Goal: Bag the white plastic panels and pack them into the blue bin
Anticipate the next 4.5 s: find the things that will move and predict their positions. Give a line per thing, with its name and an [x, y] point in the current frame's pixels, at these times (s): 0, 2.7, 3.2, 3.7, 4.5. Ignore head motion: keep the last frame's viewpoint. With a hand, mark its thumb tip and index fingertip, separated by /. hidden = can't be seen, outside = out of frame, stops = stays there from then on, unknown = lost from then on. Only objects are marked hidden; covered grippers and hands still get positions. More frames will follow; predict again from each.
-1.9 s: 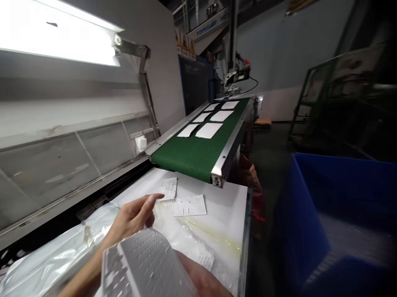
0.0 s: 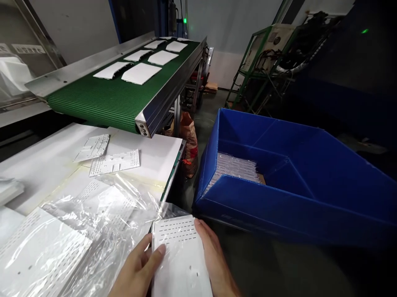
white perforated plastic panel: [180, 260] [139, 200] [107, 201] [99, 206] [49, 211]
stack of bagged white panels: [40, 252] [40, 252] [40, 252] [40, 252] [34, 265]
right hand: [199, 221]/[190, 220] [146, 208]/[154, 183] [110, 185]/[115, 183] [94, 198]/[101, 197] [35, 191]/[71, 190]

